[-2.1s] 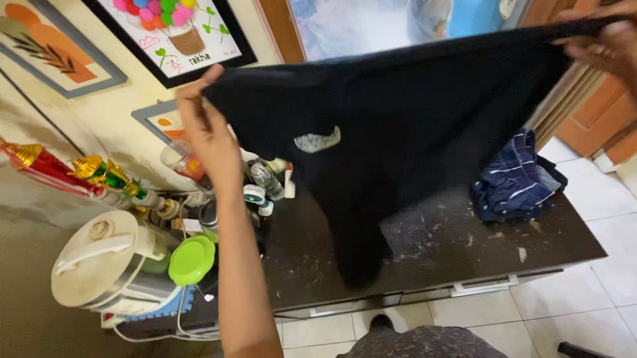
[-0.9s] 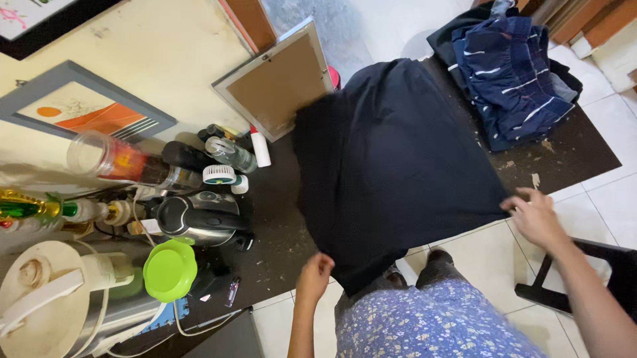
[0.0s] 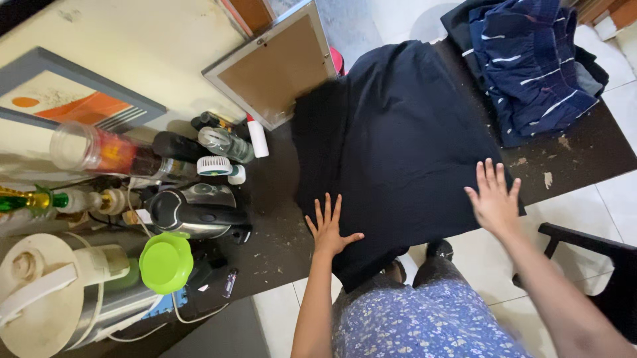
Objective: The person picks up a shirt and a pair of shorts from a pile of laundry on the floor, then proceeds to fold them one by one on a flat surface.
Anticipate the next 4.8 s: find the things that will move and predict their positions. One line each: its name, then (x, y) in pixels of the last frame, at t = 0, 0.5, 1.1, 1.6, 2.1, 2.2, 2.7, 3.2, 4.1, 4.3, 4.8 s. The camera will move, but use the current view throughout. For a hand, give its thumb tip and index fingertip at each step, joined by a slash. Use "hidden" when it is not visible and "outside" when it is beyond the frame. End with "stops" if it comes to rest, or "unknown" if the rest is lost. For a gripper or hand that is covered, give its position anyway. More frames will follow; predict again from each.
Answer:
black T-shirt: (398, 159) (398, 159) (398, 159) (398, 159) (398, 159) (398, 159) (398, 159) (398, 159) (439, 169) (480, 166) (479, 269)
left hand: (364, 240)/(338, 196) (361, 243)/(338, 197) (359, 239)/(336, 195) (359, 236)/(331, 194) (360, 238)/(334, 195) (361, 237)/(334, 195) (364, 238)/(335, 196) (348, 240)/(341, 219) (292, 216)/(302, 217) (242, 237)/(261, 241) (182, 312)/(181, 284)
right hand: (464, 189)/(478, 162) (372, 241)/(362, 219) (393, 215)/(401, 186) (415, 166)/(417, 138) (344, 207)/(337, 182) (360, 187)/(350, 166) (402, 199)/(407, 171) (489, 218)/(495, 196) (618, 143)/(588, 131) outside outside

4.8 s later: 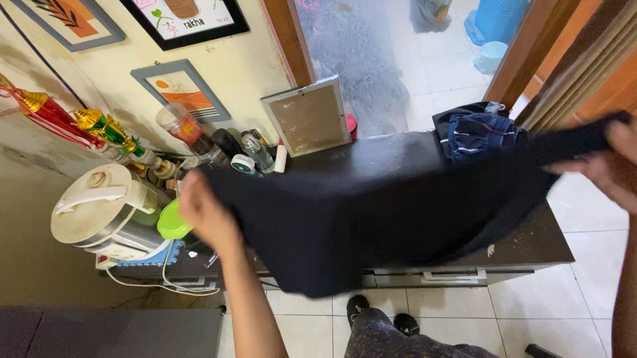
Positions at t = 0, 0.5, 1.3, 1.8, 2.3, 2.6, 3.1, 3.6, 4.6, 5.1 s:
black T-shirt: (388, 219) (364, 99) (366, 204) (366, 198) (362, 200) (360, 200) (358, 185) (349, 180) (351, 180) (338, 162)
left hand: (197, 175)/(199, 169) (178, 62)/(200, 84) (285, 253)/(283, 259) (303, 283)/(302, 291) (275, 272)/(278, 277) (268, 268)/(264, 259) (265, 221)/(274, 212) (268, 205)/(268, 199) (279, 242)/(273, 242) (212, 183)/(213, 182)
right hand: (583, 117)/(554, 121) (567, 24)/outside (463, 244)/(458, 252) (457, 259)/(452, 255) (465, 265)/(460, 264) (463, 248)/(458, 242) (447, 198)/(458, 210) (421, 183)/(435, 179) (423, 209)/(429, 205) (463, 168)/(474, 168)

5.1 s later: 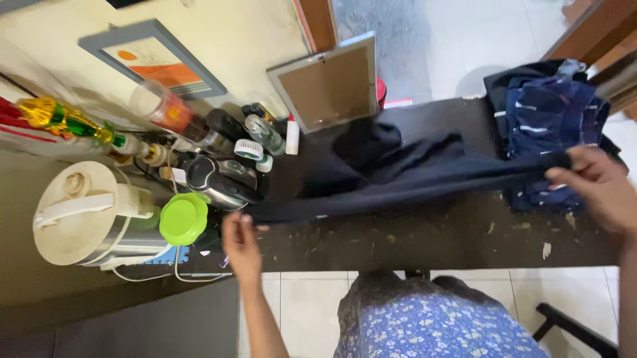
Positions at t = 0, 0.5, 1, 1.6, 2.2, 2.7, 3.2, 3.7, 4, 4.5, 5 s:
black T-shirt: (398, 179) (424, 210) (420, 126) (420, 176) (424, 189) (424, 189) (430, 179) stops
left hand: (245, 216)/(245, 212) (217, 214)/(194, 191) (202, 111)/(204, 90) (316, 248)/(321, 243) (329, 253)/(325, 252) (374, 253)/(355, 221) (376, 254)/(356, 219) (374, 256)/(357, 219) (374, 256)/(362, 221) (372, 253)/(363, 222) (363, 237)/(363, 226)
right hand: (552, 177)/(563, 175) (593, 124)/(593, 118) (621, 60)/(609, 56) (526, 228)/(521, 220) (518, 221)/(511, 215) (500, 189)/(500, 185) (436, 214)/(433, 188) (467, 218)/(470, 190) (442, 222)/(453, 195) (459, 226)/(466, 201) (437, 186)/(440, 170)

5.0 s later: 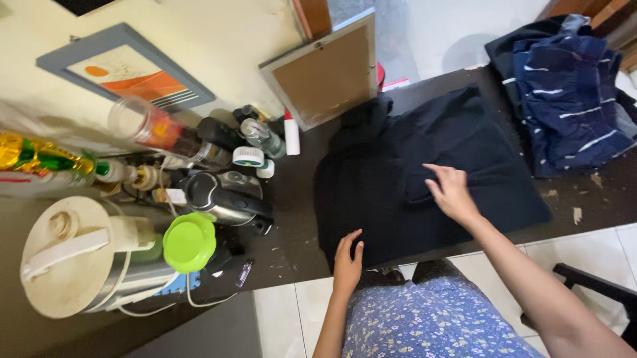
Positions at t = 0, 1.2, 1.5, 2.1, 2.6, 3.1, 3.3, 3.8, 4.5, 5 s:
black T-shirt: (423, 184) (426, 174) (426, 172) (421, 172) (417, 193) stops
left hand: (361, 243)/(359, 230) (348, 226)/(358, 230) (349, 234)/(344, 233) (369, 244)/(361, 228) (393, 260)/(381, 223) (389, 269)/(381, 223) (386, 271)/(380, 220) (387, 279)/(382, 225) (385, 240)/(376, 221) (330, 161)/(323, 151)
right hand: (430, 181)/(431, 164) (426, 241)/(420, 237) (429, 237)/(425, 234) (433, 227)/(427, 213) (478, 202)/(486, 177) (426, 234)/(419, 210) (474, 211)/(481, 183) (448, 254)/(440, 228) (506, 186)/(502, 177) (466, 110)/(468, 94)

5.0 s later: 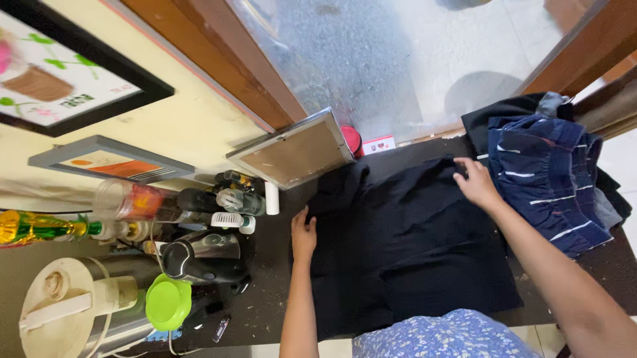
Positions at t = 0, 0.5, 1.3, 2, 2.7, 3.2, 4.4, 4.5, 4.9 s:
black T-shirt: (403, 249) (400, 233) (396, 230) (395, 267) (386, 276) (378, 277) (382, 286) stops
left hand: (314, 218)/(308, 206) (300, 186)/(294, 186) (304, 185)/(302, 192) (290, 259)/(288, 253) (313, 304)/(308, 302) (298, 304)/(297, 303) (322, 296)/(327, 283) (320, 302)/(322, 289) (311, 320)/(302, 312)
right hand: (455, 174)/(456, 159) (447, 154)/(444, 149) (456, 152)/(454, 139) (502, 232)/(489, 224) (492, 292)/(480, 282) (392, 300)/(386, 294) (359, 293)/(349, 279) (361, 297)/(352, 282) (368, 318)/(368, 304)

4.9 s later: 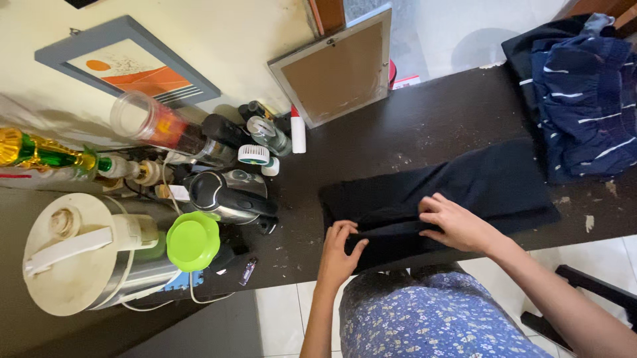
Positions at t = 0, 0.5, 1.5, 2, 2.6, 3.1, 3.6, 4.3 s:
black T-shirt: (436, 207) (434, 203) (437, 207) (428, 208) (418, 202) (428, 195) (428, 195) (432, 188)
left hand: (367, 241)/(356, 235) (345, 212)/(333, 201) (356, 246)/(356, 247) (322, 201)/(312, 201) (291, 190)/(293, 203) (375, 177)/(373, 165) (394, 183)/(386, 160) (388, 180)/(383, 157)
right hand: (424, 236)/(423, 223) (402, 195)/(410, 170) (435, 227)/(435, 224) (484, 172)/(498, 148) (482, 161)/(494, 137) (481, 158)/(492, 134) (486, 160)/(499, 135) (523, 122)/(530, 133)

